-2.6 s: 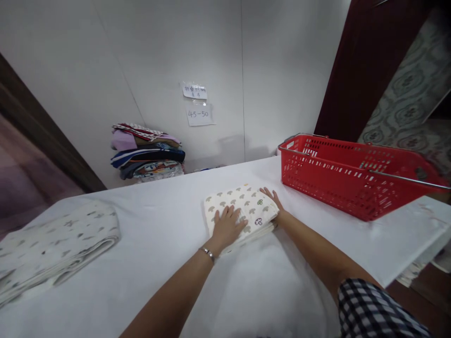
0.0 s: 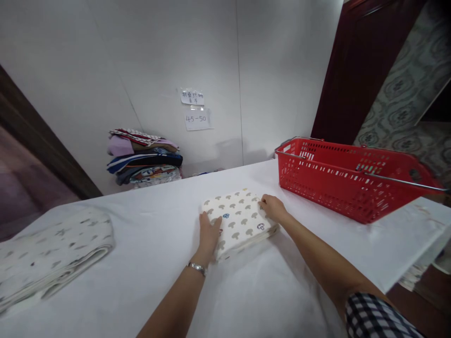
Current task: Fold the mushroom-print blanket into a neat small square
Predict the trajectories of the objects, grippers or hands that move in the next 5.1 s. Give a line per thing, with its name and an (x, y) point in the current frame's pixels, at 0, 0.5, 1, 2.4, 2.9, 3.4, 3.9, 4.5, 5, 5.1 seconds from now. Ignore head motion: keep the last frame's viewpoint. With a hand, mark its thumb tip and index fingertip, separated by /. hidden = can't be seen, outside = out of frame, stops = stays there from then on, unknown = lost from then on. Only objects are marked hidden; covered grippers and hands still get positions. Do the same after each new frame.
left hand: (218, 216)/(206, 211) (218, 217)/(206, 209) (217, 218)/(205, 211) (215, 218)/(204, 212) (216, 215)/(205, 211) (218, 215)/(208, 207) (230, 224)/(228, 217) (234, 248)/(235, 234) (229, 252)/(234, 241) (229, 253)/(234, 242)
right hand: (261, 203)/(261, 205) (263, 205)/(264, 206) (261, 206)/(263, 208) (255, 210)/(253, 208) (262, 204)/(261, 203) (266, 204)/(266, 202) (265, 205)/(268, 198) (272, 214)/(272, 205) (244, 207)/(243, 193) (228, 203)/(227, 186)

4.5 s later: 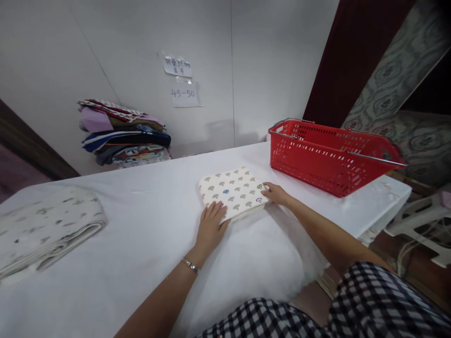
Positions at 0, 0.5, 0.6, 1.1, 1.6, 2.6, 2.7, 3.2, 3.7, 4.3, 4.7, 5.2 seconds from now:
folded mushroom-print blanket: (234, 192) (228, 195) (227, 195) (232, 193) (230, 193) (235, 193) (235, 196) (210, 207) (206, 210) (208, 211) (206, 213) (204, 215)
left hand: (227, 219)/(228, 208) (223, 223)/(227, 214) (223, 224)/(227, 214) (223, 230)/(227, 215) (222, 230)/(226, 214) (214, 213)/(208, 205) (216, 210)/(208, 203) (177, 205)/(173, 196) (154, 229)/(153, 222) (163, 225)/(166, 218) (160, 226)/(166, 219) (155, 226)/(162, 219)
right hand: (262, 191)/(262, 184) (237, 183)/(235, 171) (222, 179)/(220, 164) (202, 195)/(202, 184) (204, 189)/(205, 178) (252, 183)/(258, 184) (251, 183)/(258, 184) (241, 219)/(251, 226) (220, 253)/(207, 234) (226, 248)/(212, 238) stops

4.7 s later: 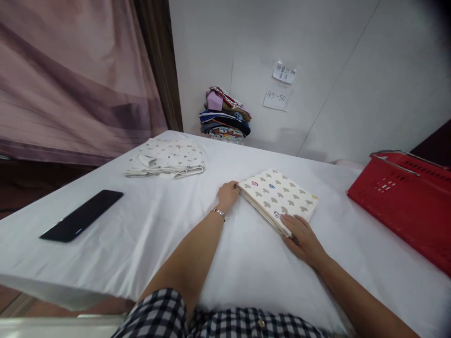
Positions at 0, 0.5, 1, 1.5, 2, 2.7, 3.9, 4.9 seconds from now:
folded mushroom-print blanket: (278, 197) (277, 198) (272, 192) (277, 193) (274, 191) (274, 191) (284, 197) (281, 210)
left hand: (237, 188)/(240, 186) (235, 186)/(239, 184) (233, 185)/(232, 178) (287, 233)/(292, 220) (280, 228)/(289, 220) (267, 220)/(287, 216) (261, 207)/(279, 204) (281, 236)/(279, 225)
right hand: (287, 236)/(281, 219) (287, 235)/(279, 220) (283, 237)/(277, 216) (320, 199)/(319, 199) (304, 194)/(305, 199) (307, 195)/(307, 193) (320, 209)/(315, 199) (301, 210)/(294, 205)

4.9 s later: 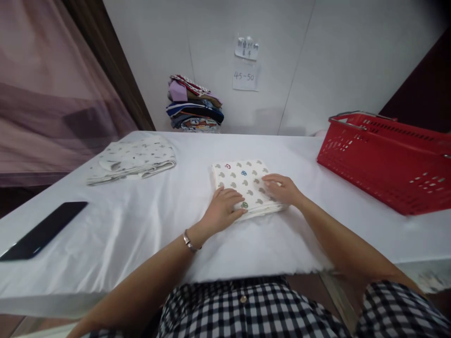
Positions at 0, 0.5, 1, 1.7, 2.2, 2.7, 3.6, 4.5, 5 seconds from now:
left hand: (246, 209)/(246, 200) (247, 204)/(246, 209) (249, 211)/(247, 210) (249, 214)/(247, 211) (250, 220)/(248, 212) (246, 210)/(246, 210) (239, 215)/(247, 209) (252, 207)/(247, 191) (256, 212)/(249, 194)
right hand: (265, 183)/(261, 181) (270, 201)/(266, 202) (271, 206)/(265, 205) (271, 209)/(267, 206) (271, 214)/(267, 208) (272, 211)/(267, 205) (274, 208)/(268, 206) (257, 182)/(252, 180) (245, 170)/(245, 163)

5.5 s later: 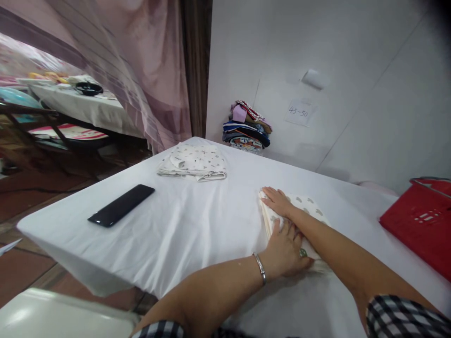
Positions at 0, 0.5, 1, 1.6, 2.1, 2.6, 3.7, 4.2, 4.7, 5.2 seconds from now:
folded mushroom-print blanket: (297, 223) (304, 229) (301, 226) (297, 229) (295, 227) (271, 213) (260, 210) stops
left hand: (317, 261)/(303, 230) (316, 263)/(302, 235) (312, 255)/(303, 234) (279, 207)/(260, 196) (277, 204)/(260, 189) unknown
right hand: (262, 199)/(260, 190) (298, 196)/(296, 193) (316, 211)/(318, 203) (325, 222)/(322, 214) (324, 219)/(322, 211) (301, 235)/(298, 218) (296, 206)/(293, 196) (291, 201)/(287, 190) (293, 200)/(285, 195) (294, 200)/(286, 195)

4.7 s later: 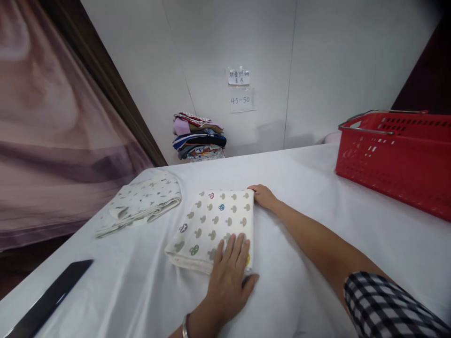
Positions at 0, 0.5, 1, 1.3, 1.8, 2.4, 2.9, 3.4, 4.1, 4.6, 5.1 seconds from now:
left hand: (251, 273)/(250, 242) (251, 272)/(251, 243) (258, 273)/(253, 243) (259, 279)/(253, 251) (174, 257)/(177, 244) (169, 254)/(179, 243) (170, 257)/(181, 247) (173, 259)/(180, 251) (173, 262)/(183, 251) (174, 262)/(182, 256) (176, 266)/(185, 254)
right hand: (253, 194)/(245, 192) (254, 193)/(246, 192) (241, 201)/(234, 192) (235, 219)/(233, 208) (223, 268)/(217, 256) (217, 260)/(217, 266) (215, 263)/(215, 270) (216, 270)/(217, 269) (216, 266)/(217, 269) (219, 268)/(220, 270) (218, 270)/(219, 268)

